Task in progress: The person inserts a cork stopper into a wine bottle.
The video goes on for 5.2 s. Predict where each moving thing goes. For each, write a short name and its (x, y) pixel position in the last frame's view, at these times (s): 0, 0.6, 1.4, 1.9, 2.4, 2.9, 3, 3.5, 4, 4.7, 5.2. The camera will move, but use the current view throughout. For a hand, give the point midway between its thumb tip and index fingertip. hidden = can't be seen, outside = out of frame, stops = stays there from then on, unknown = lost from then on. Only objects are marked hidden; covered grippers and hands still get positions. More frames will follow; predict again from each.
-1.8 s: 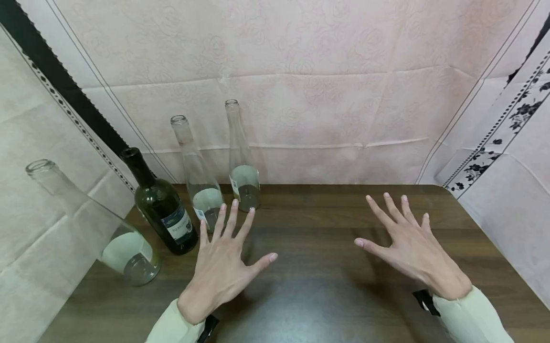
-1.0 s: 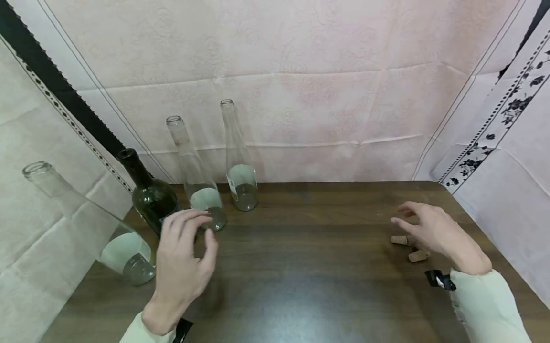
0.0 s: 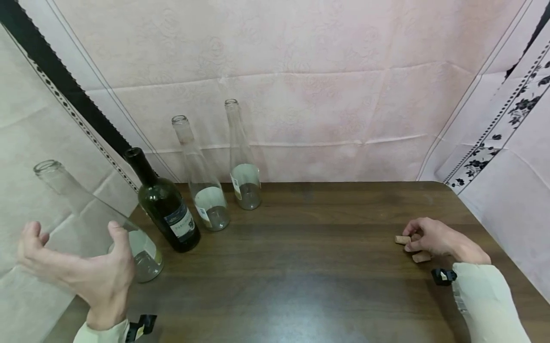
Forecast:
large clear glass bottle: (107, 229) (107, 229) (107, 230) (113, 236) (127, 239) (149, 240) (155, 240) (177, 240) (215, 238) (255, 238) (288, 238)
cork stopper: (402, 239) (403, 233) (401, 224) (399, 222) (397, 214) (395, 210) (394, 209) (387, 203) (379, 195) (365, 186) (345, 176)
left hand: (73, 223) (96, 205) (117, 210) (123, 217) (135, 219) (160, 219) (165, 219) (189, 221) (225, 222) (265, 223) (299, 225)
right hand: (403, 244) (404, 237) (397, 221) (394, 217) (392, 210) (391, 206) (390, 205) (383, 199) (375, 191) (364, 182) (345, 173)

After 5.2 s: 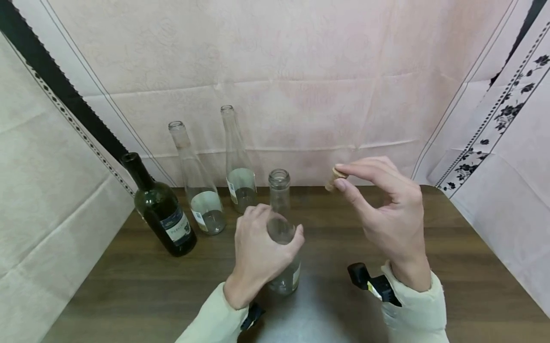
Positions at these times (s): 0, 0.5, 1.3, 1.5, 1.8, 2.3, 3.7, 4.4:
large clear glass bottle: (282, 239) (299, 241) (299, 240) (299, 241) (299, 240) (295, 240) (213, 249) (182, 246)
cork stopper: (335, 178) (316, 169) (303, 166) (301, 169) (300, 169) (298, 167) (185, 180) (142, 178)
left hand: (293, 227) (311, 230) (310, 231) (311, 232) (311, 231) (305, 231) (224, 233) (187, 222)
right hand: (335, 176) (318, 169) (304, 165) (302, 170) (303, 171) (312, 176) (389, 219) (402, 239)

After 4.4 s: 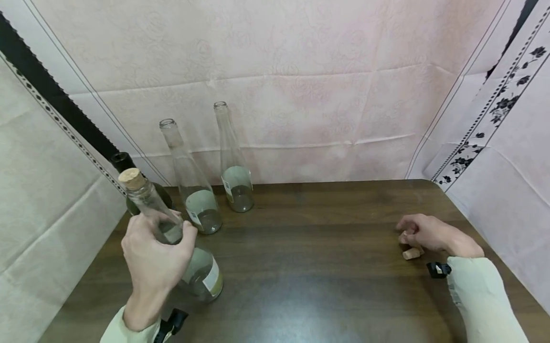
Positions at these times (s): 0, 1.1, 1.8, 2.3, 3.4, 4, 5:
large clear glass bottle: (176, 248) (126, 243) (103, 236) stops
dark green wine bottle: (158, 195) (158, 195) (158, 195) (158, 195) (156, 210) (165, 213) (196, 220)
cork stopper: (132, 179) (61, 173) (32, 168) stops
cork stopper: (404, 238) (406, 225) (403, 226) (401, 226) (402, 227) (400, 218) (391, 203)
left hand: (181, 223) (121, 209) (98, 206) (111, 195) (147, 182) (154, 183) (186, 189)
right hand: (398, 235) (401, 223) (405, 212) (401, 221) (399, 222) (395, 212) (376, 196)

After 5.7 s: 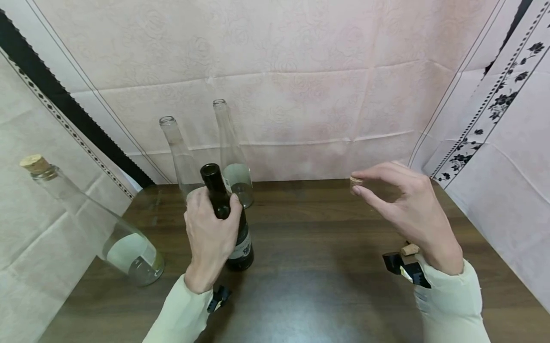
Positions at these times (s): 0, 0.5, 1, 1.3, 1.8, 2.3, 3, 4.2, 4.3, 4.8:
dark green wine bottle: (229, 221) (255, 227) (286, 231) (300, 234) (302, 235) (302, 235) (303, 234) (302, 234) (301, 235) (287, 235)
cork stopper: (356, 185) (336, 178) (315, 173) (303, 173) (303, 175) (303, 177) (304, 177) (303, 177) (302, 176) (284, 177)
left hand: (227, 194) (257, 201) (293, 210) (309, 211) (311, 214) (312, 214) (312, 214) (311, 214) (310, 213) (295, 213)
right hand: (352, 185) (334, 179) (317, 173) (303, 172) (302, 174) (302, 179) (301, 178) (302, 178) (303, 177) (315, 185)

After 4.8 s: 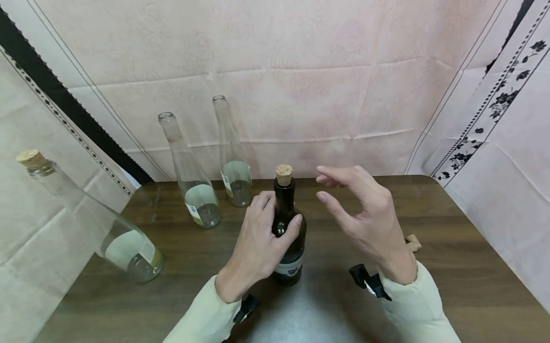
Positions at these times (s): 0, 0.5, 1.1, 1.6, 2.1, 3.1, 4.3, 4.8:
dark green wine bottle: (287, 233) (266, 232) (238, 230) (219, 227) (200, 220) (169, 211) (151, 199) (149, 199)
cork stopper: (284, 174) (257, 174) (221, 171) (196, 167) (171, 163) (134, 154) (109, 143) (109, 143)
left hand: (295, 211) (273, 209) (244, 206) (221, 199) (198, 191) (163, 181) (123, 163) (180, 164)
right hand: (316, 182) (346, 184) (372, 195) (394, 214) (412, 231) (410, 235) (408, 236) (406, 232)

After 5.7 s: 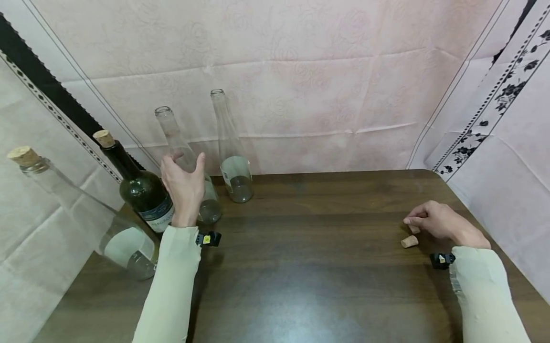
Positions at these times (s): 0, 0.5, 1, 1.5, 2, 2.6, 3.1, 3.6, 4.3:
slender clear glass bottle: (189, 171) (191, 172) (198, 179) (206, 186) (218, 195) (241, 209) (271, 219) (294, 226) (306, 230)
cork stopper: (413, 227) (411, 219) (405, 207) (393, 199) (378, 190) (364, 186) (352, 180) (327, 174) (318, 159)
left hand: (190, 152) (193, 156) (200, 163) (209, 170) (222, 180) (248, 193) (281, 205) (305, 213) (320, 224)
right hand: (404, 223) (402, 214) (398, 201) (385, 193) (372, 187) (360, 183) (348, 172) (333, 168) (320, 152)

